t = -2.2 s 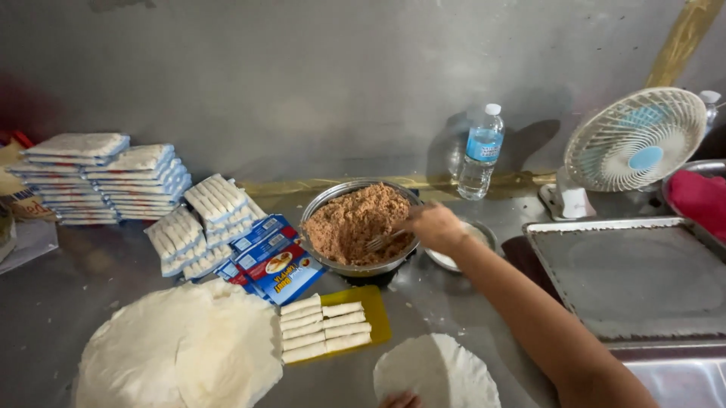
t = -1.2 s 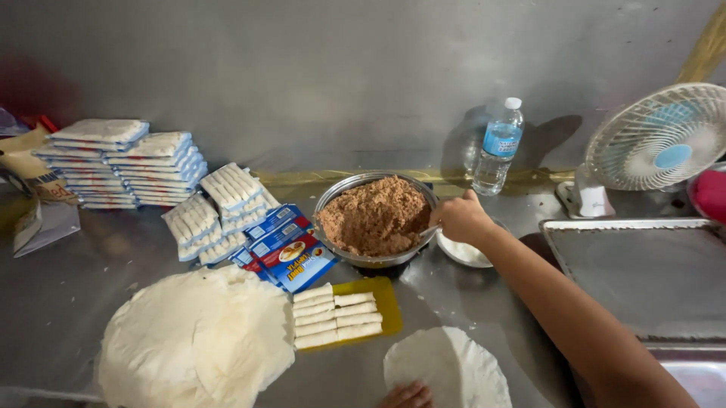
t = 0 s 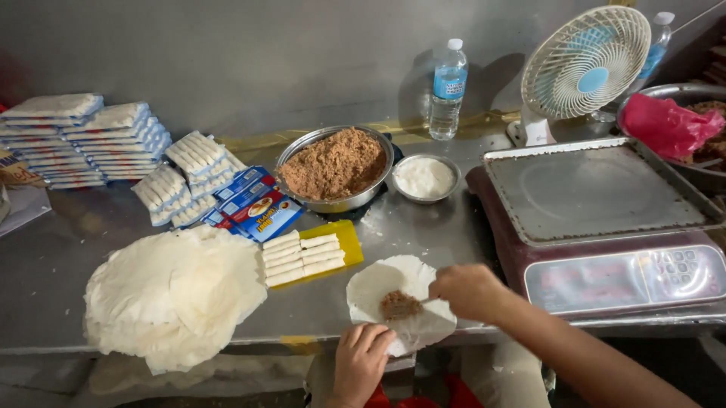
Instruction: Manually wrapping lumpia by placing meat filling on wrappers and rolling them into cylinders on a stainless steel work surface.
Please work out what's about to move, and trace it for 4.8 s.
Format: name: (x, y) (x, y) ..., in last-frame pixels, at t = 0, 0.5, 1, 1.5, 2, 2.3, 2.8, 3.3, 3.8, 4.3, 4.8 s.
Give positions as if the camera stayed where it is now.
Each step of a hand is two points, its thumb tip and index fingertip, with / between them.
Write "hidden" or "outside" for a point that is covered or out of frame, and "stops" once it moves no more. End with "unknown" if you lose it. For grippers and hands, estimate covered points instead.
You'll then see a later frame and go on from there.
metal fork: (417, 303) (413, 286) (407, 256) (397, 175) stops
lumpia wrapper: (400, 304) (401, 303) (398, 304) (398, 302) (398, 274) (397, 281) (386, 278) (391, 279) (395, 280) (392, 279) (391, 273)
left hand: (383, 347)/(393, 335) (401, 333)/(402, 333) (385, 335)/(403, 332) (390, 345)/(400, 332) (382, 291)/(388, 266) (392, 302)/(394, 303) (393, 306)/(392, 271) (388, 308)/(391, 299) (400, 301)/(397, 302) (386, 286)/(383, 290) (376, 284)/(382, 286)
right hand: (454, 294)/(433, 299) (455, 288)/(433, 285) (441, 260)/(430, 256) (368, 196)/(349, 185) (400, 300)/(395, 295) (429, 296)/(417, 299) (404, 314)/(395, 292) (411, 305)/(402, 303) (404, 292)/(406, 296) (395, 278)/(395, 282) (400, 271)/(397, 274)

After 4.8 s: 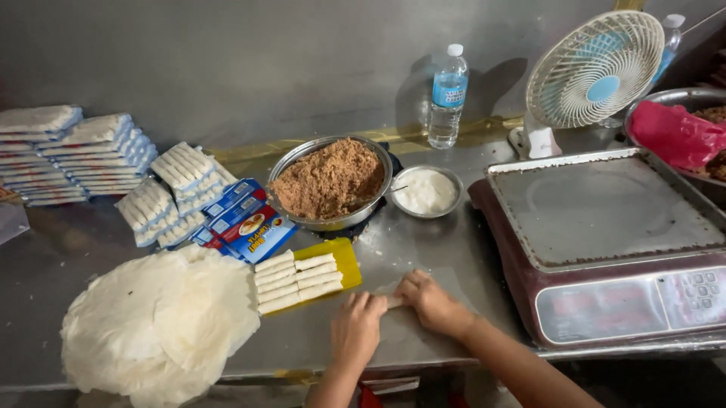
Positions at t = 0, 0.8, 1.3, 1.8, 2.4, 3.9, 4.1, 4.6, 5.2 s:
lumpia wrapper: (391, 298) (395, 320) (388, 299) (340, 291) hidden (311, 265) stops
yellow tray of rolled lumpia: (307, 275) (307, 275) (312, 279) (344, 314) (345, 316) (311, 288) (310, 287) (302, 278) (302, 280)
lumpia wrapper: hidden hidden hidden hidden hidden hidden (195, 299) (204, 278) (422, 324)
left hand: (376, 309)/(382, 312) (386, 319)/(390, 326) (325, 295)/(299, 272) (368, 338)/(309, 293) (365, 341)/(337, 298) (331, 313)/(294, 269) (255, 310)/(256, 286) (202, 303)/(205, 311) (377, 321)/(376, 299)
right hand: (401, 295)/(397, 298) (414, 335)/(403, 311) (399, 308)/(393, 287) (353, 284)/(350, 288) (345, 298)/(346, 297) (364, 156)/(351, 163) (365, 188)/(364, 197) (323, 308)/(302, 285) (447, 260)/(434, 254)

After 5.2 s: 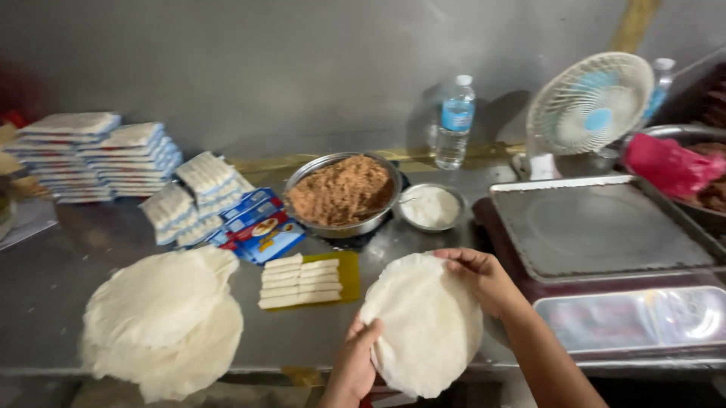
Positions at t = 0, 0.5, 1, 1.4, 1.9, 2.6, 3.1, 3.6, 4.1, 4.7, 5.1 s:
lumpia wrapper: (422, 323) (450, 248) (440, 304) (421, 326) (425, 333) (399, 314) (454, 302) (408, 300) (410, 312) stops
lumpia wrapper: hidden hidden hidden hidden hidden (376, 318) (251, 299) (229, 315) (229, 315) (182, 301) (167, 307)
left hand: (379, 318)/(379, 300) (408, 283)/(420, 277) (418, 332)/(414, 319) (401, 314)/(399, 316) (405, 331)/(392, 312) (366, 293)/(366, 291) (239, 288)/(204, 297) (381, 280)/(382, 282) (398, 350)/(396, 345) (202, 298)/(184, 281) (388, 339)/(376, 334)
right hand: (447, 263)/(436, 258) (453, 277)/(440, 269) (413, 332)/(419, 312) (425, 319)/(426, 318) (424, 317)/(417, 309) (402, 296)/(383, 308) (446, 269)/(445, 274) (438, 272)/(442, 276) (448, 228)/(438, 226) (400, 295)/(390, 264) (396, 282)/(396, 265)

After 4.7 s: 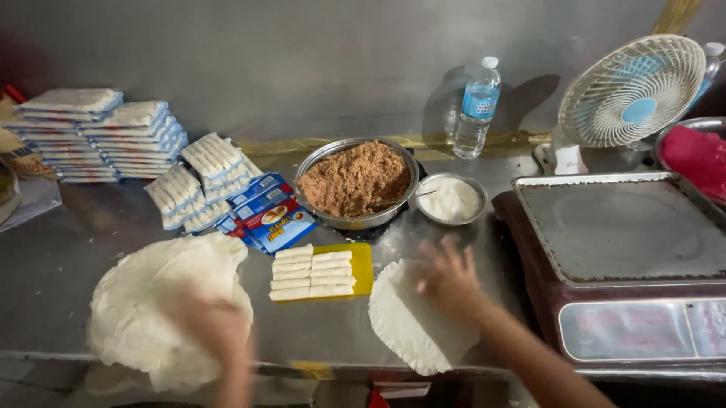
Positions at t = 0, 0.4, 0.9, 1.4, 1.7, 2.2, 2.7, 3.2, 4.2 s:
metal fork: (420, 195) (420, 195) (400, 187) (374, 178) (364, 182) (381, 183) (445, 329) (467, 328) (455, 318)
portion of meat filling: hidden hidden hidden hidden hidden (354, 188) (421, 329) (428, 334) (424, 327)
left hand: (208, 296)/(189, 278) (401, 342)/(388, 335) (407, 338)/(390, 321) (400, 329)/(396, 326) (396, 326)/(390, 324) (396, 336)/(389, 318) (432, 385)/(422, 364) (417, 381)/(417, 374) (436, 373)/(436, 370)
right hand: (414, 296)/(404, 263) (410, 282)/(409, 263) (415, 196)/(410, 196) (396, 184)/(395, 184) (384, 187)/(381, 191) (410, 169)/(399, 177) (482, 326)/(469, 329) (508, 316)/(493, 324) (491, 353)/(472, 332)

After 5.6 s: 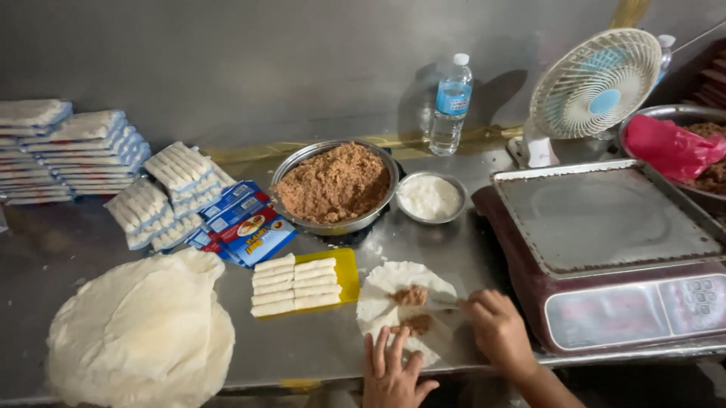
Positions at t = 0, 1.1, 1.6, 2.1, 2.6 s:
metal fork: (436, 300) (374, 189) stops
lumpia wrapper: (408, 312) (409, 318) (412, 314) (416, 310) (411, 291)
left hand: (445, 380)/(418, 359) (417, 370)/(415, 376) unknown
right hand: (480, 317)/(460, 307) (442, 299)/(430, 298) (409, 229)/(402, 232) (438, 241)/(409, 229) (414, 322)/(412, 324)

